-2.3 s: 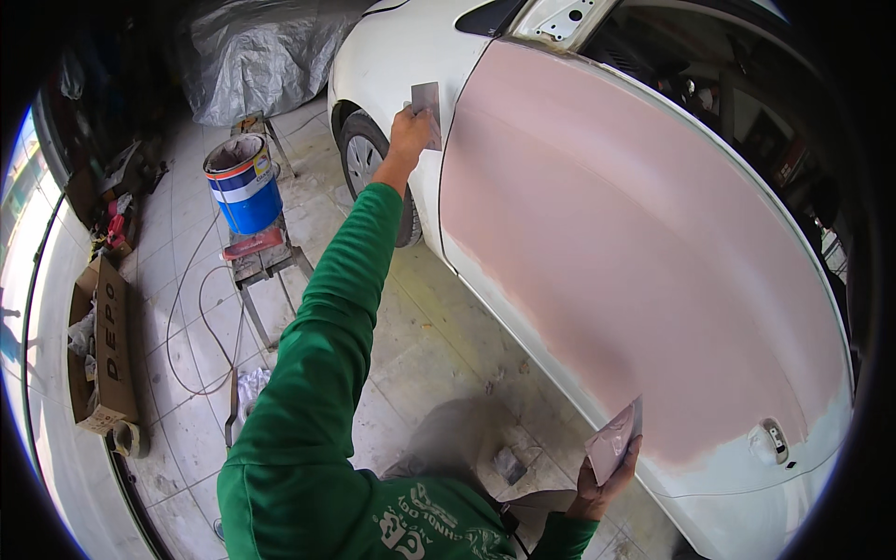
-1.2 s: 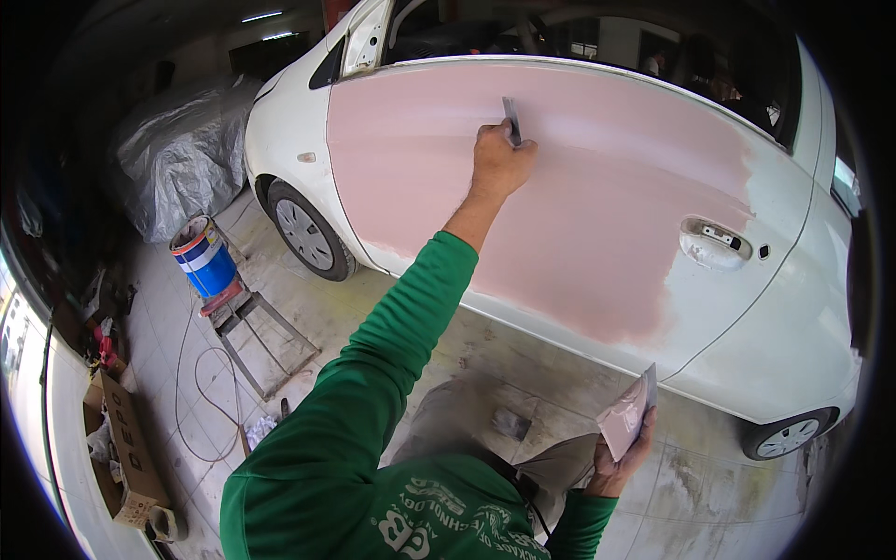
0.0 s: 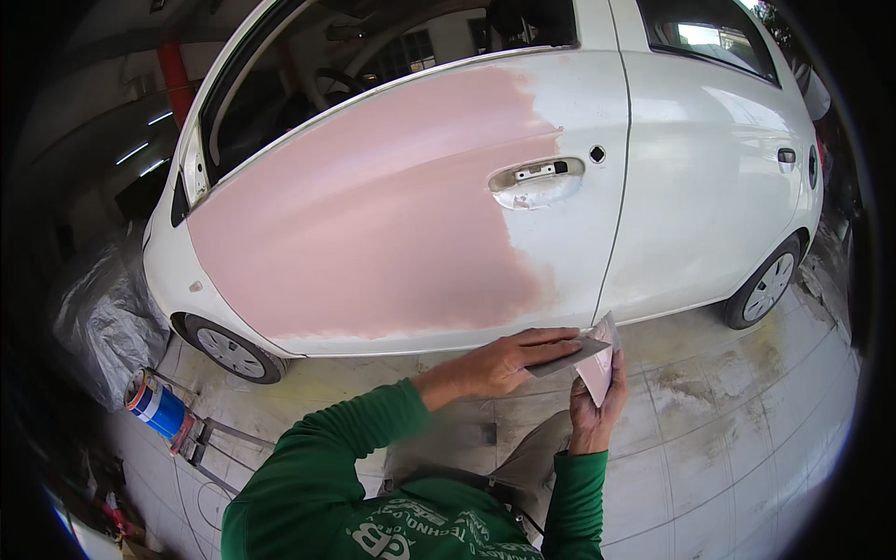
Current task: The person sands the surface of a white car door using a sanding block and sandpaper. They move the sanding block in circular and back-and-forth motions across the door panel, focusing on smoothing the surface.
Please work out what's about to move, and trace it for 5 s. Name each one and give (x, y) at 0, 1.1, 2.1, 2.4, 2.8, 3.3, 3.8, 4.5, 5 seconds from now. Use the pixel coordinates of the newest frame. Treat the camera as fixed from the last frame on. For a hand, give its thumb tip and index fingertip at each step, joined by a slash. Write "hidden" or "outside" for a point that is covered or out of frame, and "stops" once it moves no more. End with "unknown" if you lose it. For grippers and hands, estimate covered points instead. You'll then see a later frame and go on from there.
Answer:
flat metal filler spreader: (567, 357) (494, 157) (311, 376) (239, 323) (203, 274) (260, 233) (436, 168) (686, 330) (544, 70)
metal spreader with pink filler: (599, 364) (529, 381) (473, 342) (465, 318) (476, 306) (493, 316) (594, 359) (655, 381) (627, 360)
left hand: (535, 369)/(575, 350) (478, 128)/(496, 141) (310, 376)/(310, 369) (240, 325)/(243, 322) (206, 281)/(205, 276) (274, 247)/(255, 237) (468, 183)/(430, 159) (660, 332)/(685, 319) (547, 121)/(549, 126)
right hand: (623, 356)/(610, 341) (557, 373)/(539, 363) (495, 320)/(465, 319) (481, 297)/(460, 298) (487, 287)/(472, 287) (510, 294)/(485, 293) (624, 350)/(599, 338) (677, 387)/(665, 370) (645, 357)/(628, 343)

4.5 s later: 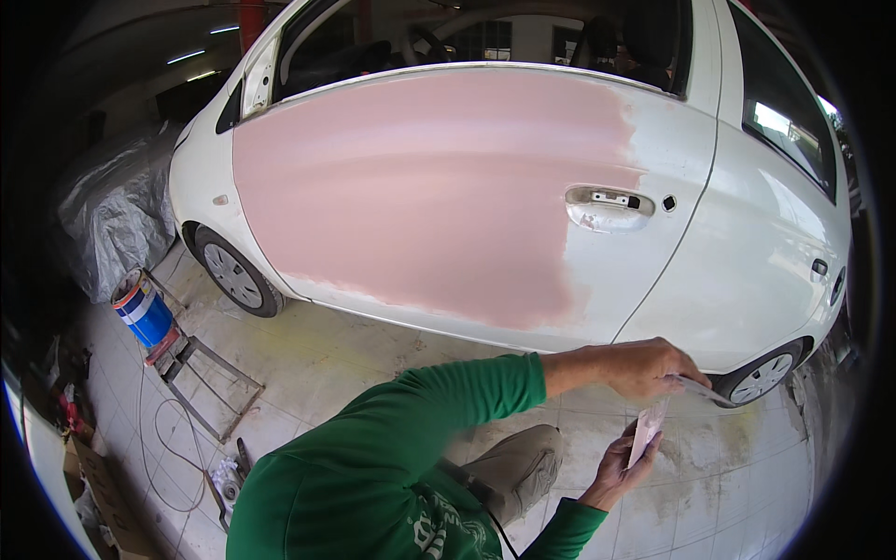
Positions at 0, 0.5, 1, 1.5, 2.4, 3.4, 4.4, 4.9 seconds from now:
flat metal filler spreader: (700, 389) (659, 111) (439, 121) (224, 186) (470, 381) (413, 369) (384, 346) (275, 270)
metal spreader with pink filler: (648, 427) (632, 400) (565, 360) (478, 323) (503, 358) (475, 331) (433, 328) (631, 238)
left hand: (678, 384)/(702, 379) (645, 158)/(643, 162) (426, 130)/(445, 133) (220, 195)/(236, 187) (442, 364)/(474, 364) (401, 372)/(406, 358) (370, 371)/(380, 345) (277, 273)/(272, 264)
right hand: (666, 440)/(660, 420) (649, 402)/(639, 384) (588, 358)/(576, 341) (502, 308)/(484, 299) (514, 350)/(491, 360) (499, 334)/(481, 326) (437, 326)/(439, 326) (639, 216)/(636, 216)

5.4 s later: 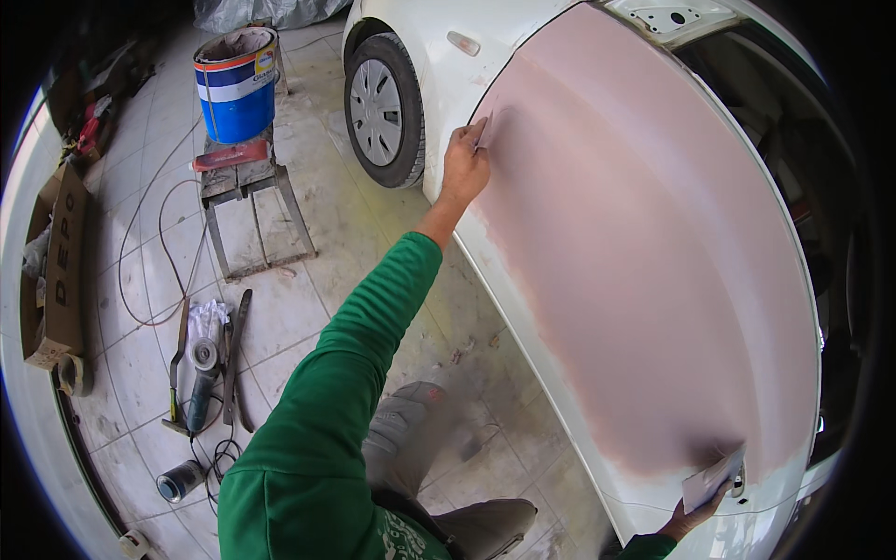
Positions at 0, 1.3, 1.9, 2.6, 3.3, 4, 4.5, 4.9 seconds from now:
flat metal filler spreader: (483, 133) (519, 181) (502, 121) (672, 358) (685, 470) (520, 273) (504, 122) (473, 103)
metal spreader with pink filler: (713, 479) (707, 485) (705, 482) (702, 472) (667, 523) (713, 474) (716, 478) (721, 487)
left hand: (483, 150)/(491, 121) (551, 255)/(562, 217) (493, 139)/(499, 107) (648, 373)/(680, 340) (663, 470)/(698, 464) (520, 280)/(530, 270) (502, 142)/(499, 117) (474, 117)/(475, 94)
right hand: (730, 486)/(726, 470) (728, 490)/(724, 473) (726, 482)/(722, 464) (723, 479)/(719, 458) (685, 533)/(680, 512) (736, 481)/(728, 463) (738, 480)/(731, 462) (743, 483)/(736, 464)

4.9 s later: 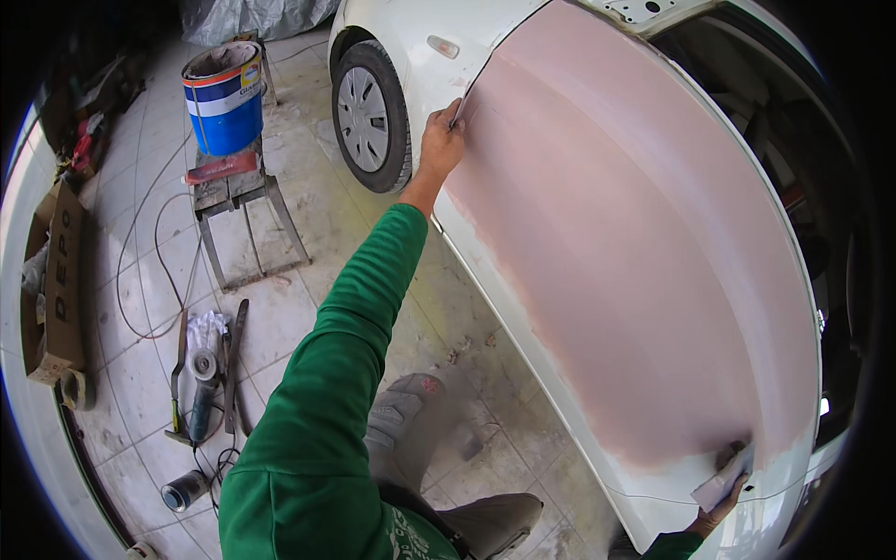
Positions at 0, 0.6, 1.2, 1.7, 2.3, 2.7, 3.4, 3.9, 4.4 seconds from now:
flat metal filler spreader: (459, 111) (528, 160) (657, 346) (693, 444) (510, 231) (447, 115) (591, 240) (678, 377) (704, 455)
left hand: (461, 125)/(461, 102) (516, 189)/(527, 147) (631, 363)/(666, 330) (670, 454)/(704, 434) (512, 255)/(514, 235) (454, 132)/(452, 119) (580, 264)/(596, 223) (653, 393)/(688, 365) (679, 462)/(713, 443)

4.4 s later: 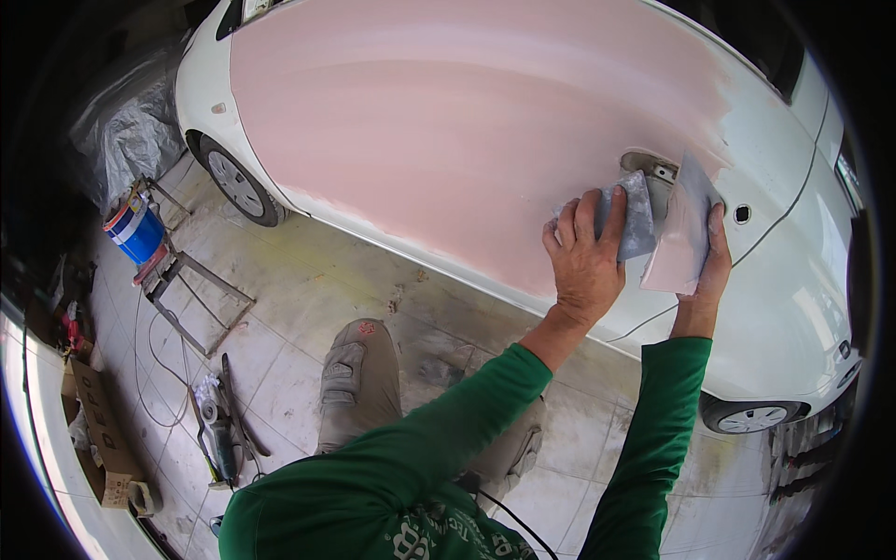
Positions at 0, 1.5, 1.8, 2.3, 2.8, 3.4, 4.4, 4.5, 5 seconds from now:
flat metal filler spreader: (626, 217) (318, 204) (407, 212) (277, 183) (291, 160) (253, 129) (505, 163) (540, 174) (522, 217)
metal spreader with pink filler: (683, 228) (607, 232) (456, 211) (723, 251) (723, 260) (723, 257) (717, 259) (713, 259) (711, 266)
left hand: (608, 249)/(613, 191) (333, 207)/(331, 178) (390, 230)/(412, 195) (279, 182)/(287, 174) (296, 169)/(288, 151) (262, 138)/(253, 122) (507, 201)/(487, 142) (543, 216)/(529, 156) (498, 236)/(507, 182)
right hand: (718, 207)/(692, 193) (652, 193)/(629, 198) (464, 168)/(483, 210) (755, 225)/(739, 225) (750, 239)/(732, 237) (748, 231)/(734, 230) (749, 230)/(728, 225) (748, 229)/(727, 225) (747, 241)/(729, 230)

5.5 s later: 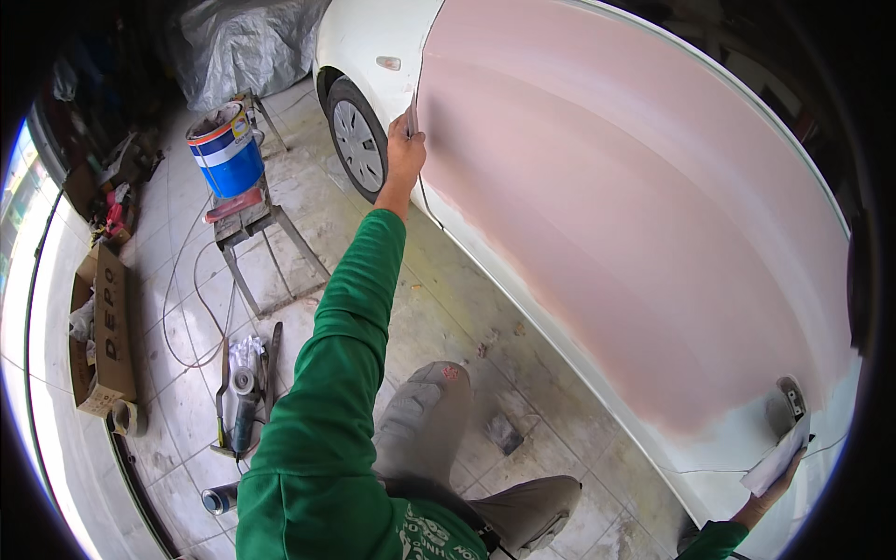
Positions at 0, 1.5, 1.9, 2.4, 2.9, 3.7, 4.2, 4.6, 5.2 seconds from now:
flat metal filler spreader: (412, 119) (728, 353) (760, 430) (582, 453) (404, 156) (563, 225) (701, 395) (700, 433) (599, 454)
metal spreader with pink filler: (777, 455) (742, 481) (716, 508) (668, 486) (780, 454) (776, 458) (758, 459) (731, 485) (629, 454)
left hand: (413, 132)/(407, 110) (709, 379)/(734, 336) (740, 445)/(770, 412) (563, 442)/(601, 439) (411, 168)/(414, 163) (557, 254)/(562, 211) (683, 410)/(713, 380) (678, 441)/(713, 425) (568, 453)/(619, 455)
right hand: (804, 447)/(799, 433) (770, 481)/(764, 459) (734, 517)/(731, 494) (686, 486)/(682, 466) (792, 457)/(793, 442) (788, 463)/(791, 440) (777, 466)/(774, 445) (756, 488)/(742, 475) (648, 454)/(634, 439)

